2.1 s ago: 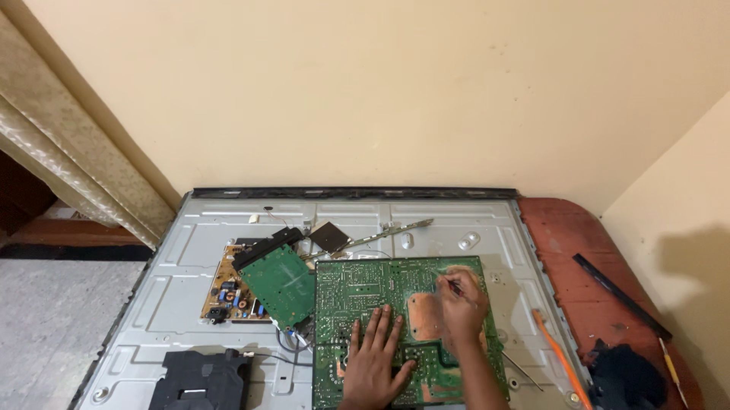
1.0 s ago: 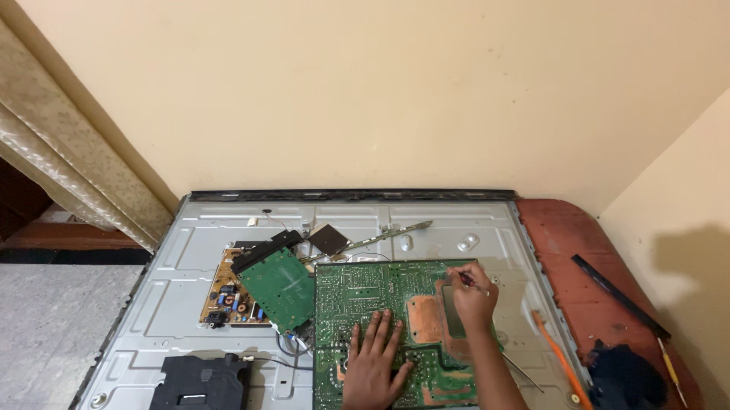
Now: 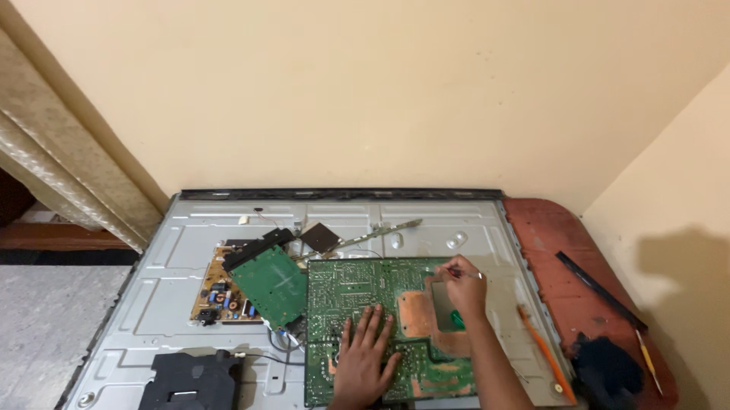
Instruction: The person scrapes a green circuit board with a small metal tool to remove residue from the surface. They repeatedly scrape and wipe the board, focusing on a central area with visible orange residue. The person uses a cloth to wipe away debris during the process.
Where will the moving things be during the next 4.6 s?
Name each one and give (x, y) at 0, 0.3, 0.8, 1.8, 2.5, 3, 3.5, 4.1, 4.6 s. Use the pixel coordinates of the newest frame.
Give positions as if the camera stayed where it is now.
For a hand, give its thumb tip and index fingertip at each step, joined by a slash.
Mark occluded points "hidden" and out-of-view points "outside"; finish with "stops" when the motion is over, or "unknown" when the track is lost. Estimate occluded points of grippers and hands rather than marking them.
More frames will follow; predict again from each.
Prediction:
small metal scraper with red and black grip: (459, 272) (459, 273) (463, 270) (468, 278) (466, 280) (461, 283) (464, 280) (484, 280) (471, 280)
right hand: (439, 266)/(444, 268) (438, 266)/(444, 268) (444, 263)/(448, 264) (450, 269)/(456, 272) (449, 267)/(454, 269) (445, 270)/(450, 270) (454, 270)/(461, 272) (472, 271)/(477, 261) (452, 268)/(457, 265)

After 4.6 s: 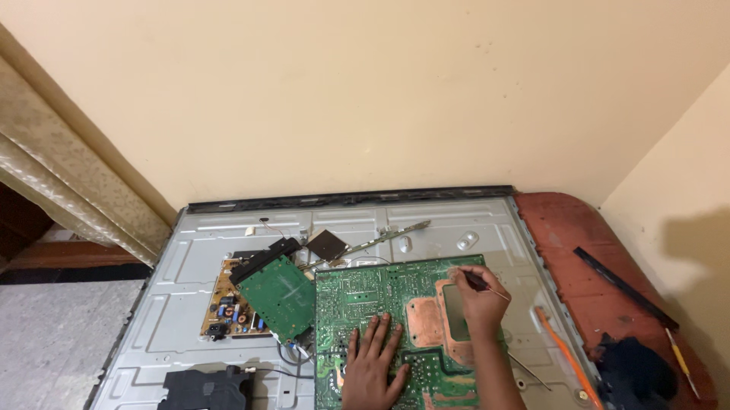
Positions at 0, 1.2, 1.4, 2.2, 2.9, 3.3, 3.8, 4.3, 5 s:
small metal scraper with red and black grip: (479, 282) (466, 264) (474, 267) (467, 266) (481, 273) (466, 272) (488, 283) (478, 288) (473, 290)
right hand: (459, 271)/(464, 268) (446, 263)/(449, 263) (456, 268)/(457, 266) (449, 266)/(451, 265) (459, 271)/(462, 271) (447, 268)/(452, 266) (471, 269)/(470, 266) (464, 277)/(470, 278) (458, 276)/(465, 280)

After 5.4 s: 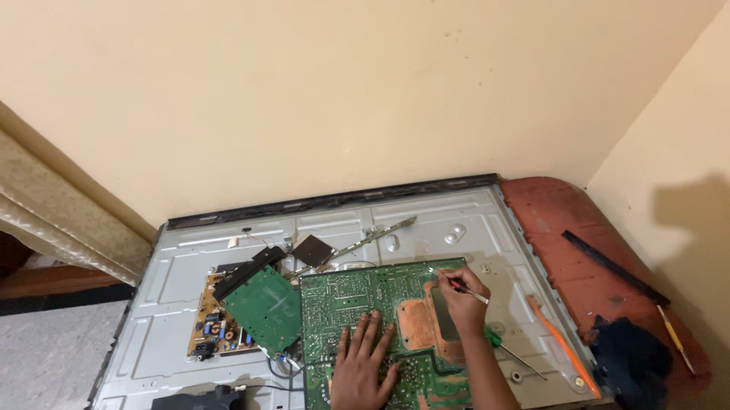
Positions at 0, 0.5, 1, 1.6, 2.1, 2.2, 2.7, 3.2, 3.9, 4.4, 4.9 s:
small metal scraper with red and black grip: (460, 286) (464, 286) (452, 287) (448, 285) (455, 284) (457, 287) (459, 283) (453, 280) (453, 282) (444, 286) (443, 285)

